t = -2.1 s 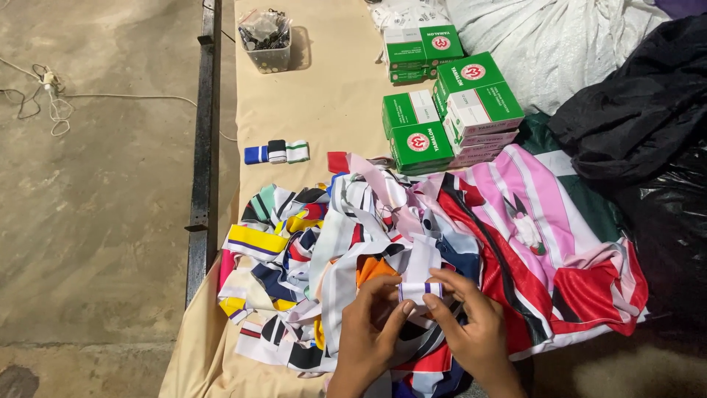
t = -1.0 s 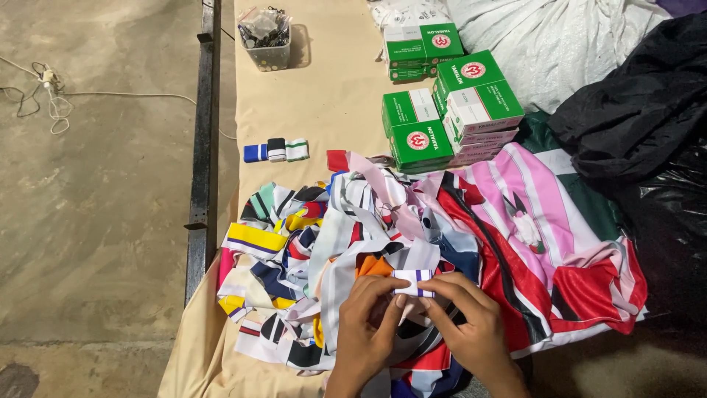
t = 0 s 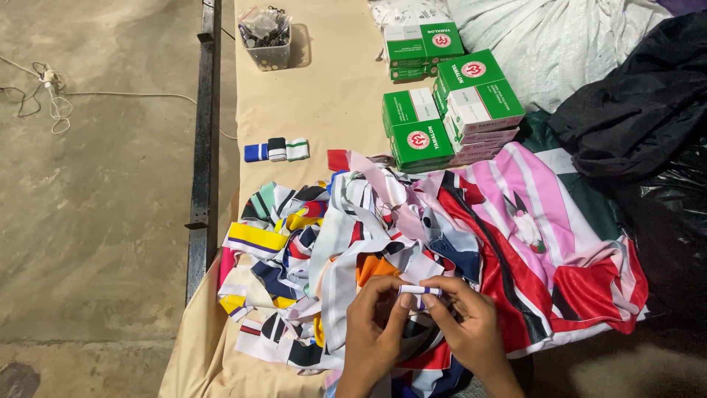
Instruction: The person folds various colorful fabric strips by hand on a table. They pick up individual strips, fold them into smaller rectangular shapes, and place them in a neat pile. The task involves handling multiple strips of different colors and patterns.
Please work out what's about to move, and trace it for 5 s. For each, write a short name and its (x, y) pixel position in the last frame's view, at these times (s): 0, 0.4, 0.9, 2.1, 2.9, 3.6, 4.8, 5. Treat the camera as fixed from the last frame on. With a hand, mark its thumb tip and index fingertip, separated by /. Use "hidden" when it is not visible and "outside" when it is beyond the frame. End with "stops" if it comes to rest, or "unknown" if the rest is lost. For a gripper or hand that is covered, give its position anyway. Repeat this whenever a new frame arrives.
left hand: (409, 295)/(410, 288) (407, 295)/(409, 296) (400, 290)/(400, 278) (408, 301)/(408, 285) (402, 301)/(402, 290) (400, 293)/(398, 276) (412, 302)/(396, 262) (410, 306)/(404, 279)
right hand: (426, 300)/(421, 285) (427, 302)/(421, 285) (423, 308)/(417, 282) (430, 301)/(422, 283) (423, 301)/(417, 287) (425, 293)/(420, 270) (431, 296)/(427, 277) (429, 295)/(434, 279)

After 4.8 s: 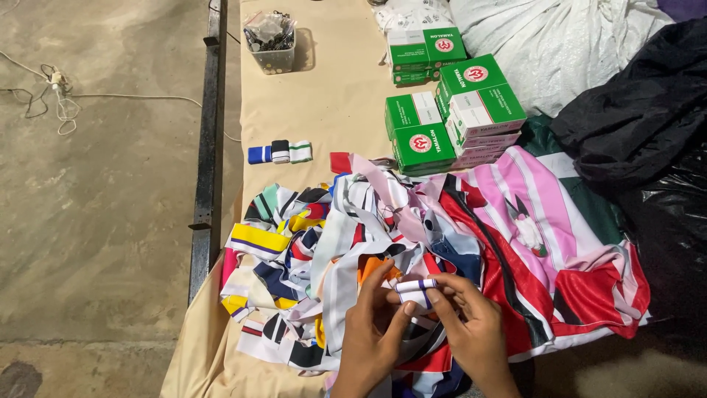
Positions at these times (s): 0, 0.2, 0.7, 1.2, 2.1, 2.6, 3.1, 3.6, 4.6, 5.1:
left hand: (412, 303)/(396, 262) (410, 306)/(404, 279) (403, 300)/(405, 281) (401, 301)/(407, 289) (401, 298)/(403, 288) (405, 301)/(416, 288) (405, 303)/(409, 290) (409, 307)/(409, 297) (407, 295)/(409, 293) (405, 292)/(407, 299)
right hand: (431, 296)/(427, 278) (429, 296)/(434, 280) (420, 303)/(416, 279) (425, 302)/(416, 289) (425, 302)/(435, 263) (425, 304)/(421, 291) (420, 311)/(419, 291) (428, 308)/(426, 297) (421, 300)/(408, 292) (415, 299)/(409, 293)

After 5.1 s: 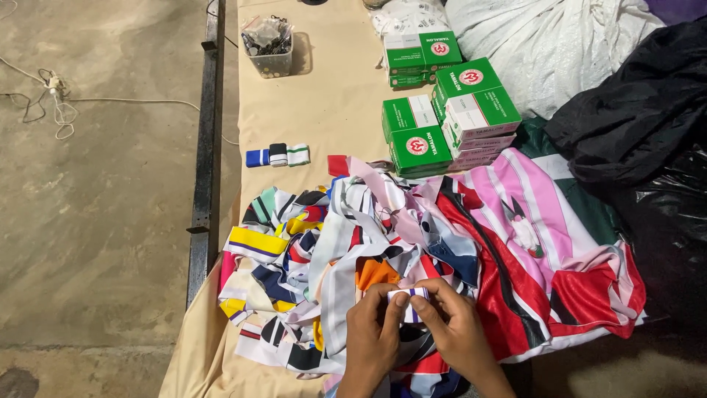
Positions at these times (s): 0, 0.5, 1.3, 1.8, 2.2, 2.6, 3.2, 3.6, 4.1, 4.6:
white fabric strip with purple stripe: (409, 302) (404, 298) (411, 294) (405, 295) (394, 299) (400, 297) (396, 296) (385, 258) (320, 168) (308, 111)
left hand: (404, 294)/(405, 300) (403, 293)/(400, 307) (405, 296)/(408, 300) (400, 295)/(402, 299) (392, 296)/(398, 293) (400, 300)/(401, 298) (395, 304)/(404, 294) (385, 287)/(386, 262) (336, 191)/(334, 189) (317, 142)/(312, 137)
right hand: (413, 300)/(408, 294) (417, 293)/(415, 302) (420, 295)/(417, 290) (425, 299)/(422, 260) (411, 306)/(405, 272) (416, 306)/(412, 291) (427, 307)/(411, 292) (397, 277)/(400, 251) (352, 185)/(348, 172) (315, 117)/(319, 112)

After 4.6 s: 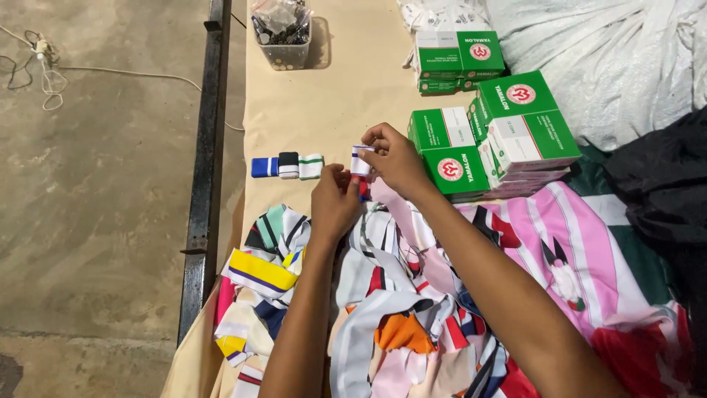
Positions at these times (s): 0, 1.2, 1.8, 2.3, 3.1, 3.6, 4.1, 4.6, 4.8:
white fabric strip with purple stripe: (361, 160) (351, 175) (360, 211) stops
pink and red fabric strip: (398, 207) hidden hidden hidden (506, 351) outside outside outside outside
tangled bunch of colorful fabric strips: (370, 295) (370, 295) (378, 340) (407, 363) (419, 389) outside stops
left hand: (357, 180)/(351, 172) (369, 214)/(359, 187) (385, 286)/(389, 286) (414, 386)/(409, 383) (383, 368)/(370, 343) (420, 379)/(420, 371) (418, 389)/(408, 365) outside outside
right hand: (358, 152)/(364, 146) (360, 173)/(351, 166) (393, 299)/(391, 295) (455, 384)/(459, 381) (514, 358)/(498, 344) outside/(450, 370) outside outside outside

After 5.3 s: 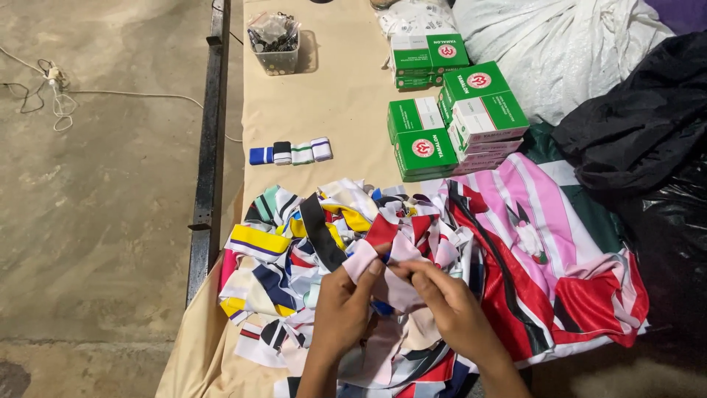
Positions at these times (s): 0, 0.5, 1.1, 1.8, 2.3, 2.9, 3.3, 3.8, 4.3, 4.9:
pink and red fabric strip: (381, 269) (398, 303) (409, 278) (405, 271) (409, 269) (411, 285) (409, 287) stops
left hand: (379, 263)/(390, 267) (378, 239)/(393, 228) (401, 296)/(398, 288) (402, 304)/(401, 301) (402, 300)/(408, 285) (405, 310)/(413, 283) (401, 312)/(414, 281) (401, 292)/(409, 284) (398, 288)/(394, 275) (398, 294)/(410, 289)
right hand: (412, 278)/(395, 271) (412, 347)/(393, 348) (408, 259)/(392, 251) (401, 250)/(427, 270) (440, 275)/(438, 251) (422, 311)/(401, 299) (413, 303)/(411, 299) (412, 303)/(417, 303) (415, 304)/(428, 299) (422, 314)/(414, 298)

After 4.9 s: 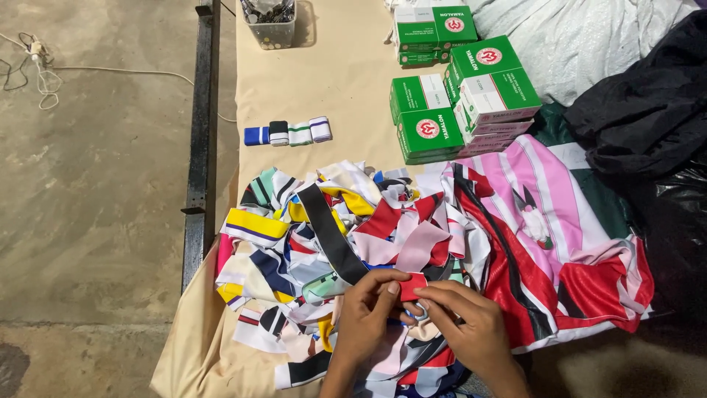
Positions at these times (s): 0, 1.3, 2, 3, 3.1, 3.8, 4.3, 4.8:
pink and red fabric strip: (413, 281) (417, 279) (417, 275) (416, 276) (415, 277) (418, 284) stops
left hand: (399, 283)/(411, 278) (414, 291)/(404, 266) (413, 295)/(416, 287) (415, 295)/(415, 283) (415, 295)/(415, 285) (416, 298)/(416, 290) (413, 291)/(414, 283) (405, 284)/(403, 270)

